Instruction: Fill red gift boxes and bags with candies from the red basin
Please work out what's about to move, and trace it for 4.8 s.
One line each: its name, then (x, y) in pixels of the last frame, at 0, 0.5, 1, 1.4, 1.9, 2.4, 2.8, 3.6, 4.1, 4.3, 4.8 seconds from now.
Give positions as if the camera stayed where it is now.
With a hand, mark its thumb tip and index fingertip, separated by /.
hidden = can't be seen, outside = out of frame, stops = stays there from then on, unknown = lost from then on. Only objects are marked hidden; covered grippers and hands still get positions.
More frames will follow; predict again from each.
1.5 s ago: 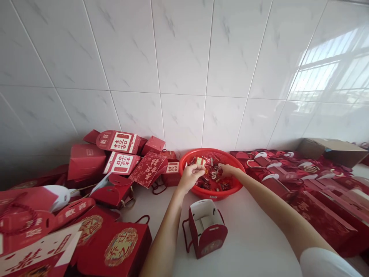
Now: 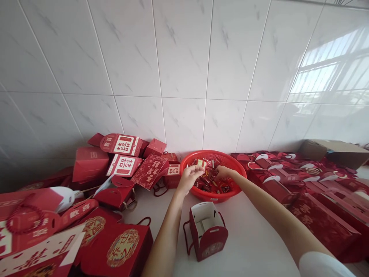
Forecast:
left hand: (205, 171)/(204, 171) (204, 170)/(202, 169) (198, 166)/(195, 165) (198, 165)/(196, 164) (198, 166)/(196, 165) (198, 166)/(196, 164) (198, 166)/(196, 164) (197, 165)/(195, 164) (196, 165)/(194, 163) (196, 165)/(194, 164) (199, 165)/(197, 164)
right hand: (216, 182)/(217, 175) (211, 170)/(215, 168) (203, 188)/(202, 185) (211, 174)/(210, 174) (211, 187)/(208, 181) (207, 174)/(211, 175) (204, 175)/(209, 170) (200, 179)/(196, 175) (203, 176)/(204, 174) (201, 188)/(200, 182) (205, 170)/(207, 171)

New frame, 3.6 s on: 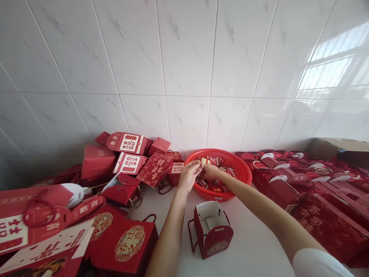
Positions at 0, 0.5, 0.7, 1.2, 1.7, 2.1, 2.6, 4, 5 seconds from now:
small red gift box with cord handles: (213, 232) (213, 232) (213, 232) (213, 232) (213, 232) (213, 232) (214, 231) (215, 233) (212, 242)
handful of wrapped candies: hidden hidden hidden (210, 170) (217, 184) (218, 185) (213, 184) (217, 235) hidden
left hand: (201, 164)/(199, 163) (200, 163)/(198, 162) (201, 164)/(198, 162) (204, 163)/(201, 162) (207, 186)/(208, 185) (204, 209)/(205, 210) (201, 219)/(203, 205) (205, 222)/(210, 202) (213, 228)/(211, 210)
right hand: (203, 178)/(200, 173) (207, 174)/(208, 173) (204, 186)/(204, 180) (209, 169)/(212, 170) (215, 192)/(214, 188) (211, 190)/(212, 192) (206, 180)/(207, 194) (230, 237)/(239, 251) (224, 238)/(219, 232)

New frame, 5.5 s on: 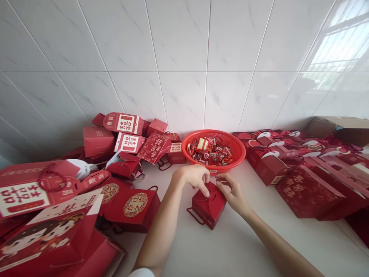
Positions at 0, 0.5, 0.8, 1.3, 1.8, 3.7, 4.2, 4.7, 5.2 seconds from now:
small red gift box with cord handles: (209, 205) (213, 203) (213, 200) (214, 200) (224, 198) (301, 139) (304, 140) stops
left hand: (209, 199)/(206, 185) (209, 195)/(210, 183) (211, 190)/(204, 183) (200, 193)/(209, 182) (214, 181)/(222, 170) (235, 170)/(238, 167) (237, 176)/(240, 172) (200, 148)/(202, 142) (173, 160)/(170, 161)
right hand: (216, 182)/(213, 179) (218, 188)/(219, 191) (233, 178)/(234, 183) (217, 188)/(217, 193) (232, 177)/(229, 179) (298, 117)/(299, 116) unknown

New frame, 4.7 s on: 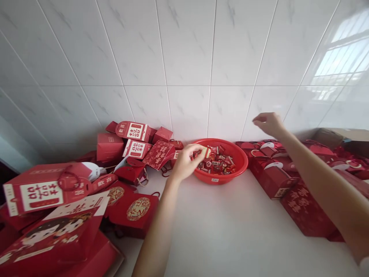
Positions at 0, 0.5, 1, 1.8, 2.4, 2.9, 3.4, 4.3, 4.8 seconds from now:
red floral gift bag with gold lettering: (159, 155) (158, 154) (159, 148) (200, 176) (209, 193) stops
left hand: (202, 156)/(204, 150) (176, 167)/(173, 168) (169, 151)/(147, 146) (197, 148)/(196, 147) (206, 177)/(212, 172) (206, 160)/(208, 160) unknown
right hand: (254, 123)/(251, 124) (188, 165)/(184, 168) (178, 161)/(168, 155) (209, 153)/(209, 160) (220, 153)/(219, 156) (217, 157)/(218, 158) (217, 156)/(219, 157) (219, 150)/(218, 152) (221, 151)/(225, 155)

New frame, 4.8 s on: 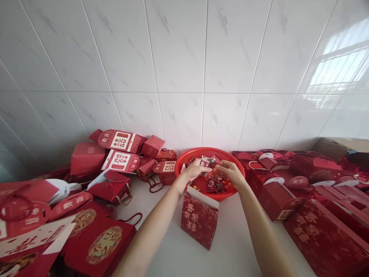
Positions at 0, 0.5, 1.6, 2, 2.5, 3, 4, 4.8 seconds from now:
bunch of red candy packets: (214, 167) (217, 167) (227, 162) (229, 161) stops
left hand: (214, 170)/(212, 160) (217, 169)/(216, 171) (219, 176)/(219, 177) (223, 195)/(226, 190) (216, 179)/(222, 171) (212, 171)/(217, 164) (215, 170)/(215, 170) (213, 185)/(215, 182)
right hand: (214, 165)/(220, 168) (216, 161)/(221, 166) (224, 156)/(227, 162) (229, 155)/(231, 158) stops

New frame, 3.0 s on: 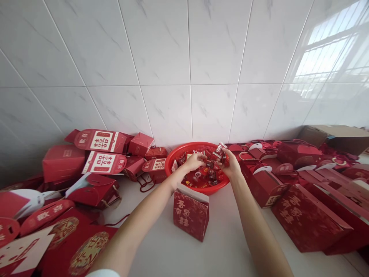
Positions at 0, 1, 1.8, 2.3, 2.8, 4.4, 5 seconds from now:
bunch of red candy packets: (221, 155) (220, 154) (220, 154) (222, 154) (221, 154) (227, 152) (212, 161)
left hand: (204, 165)/(209, 158) (206, 164)/(207, 164) (205, 180)/(206, 176) (210, 184)/(216, 180) (206, 175)/(210, 174) unknown
right hand: (220, 148)/(222, 151) (219, 148)/(223, 151) (220, 147)/(222, 150) (220, 147)/(223, 150) (220, 146)/(223, 151) (225, 145)/(228, 149) (206, 160)/(210, 163)

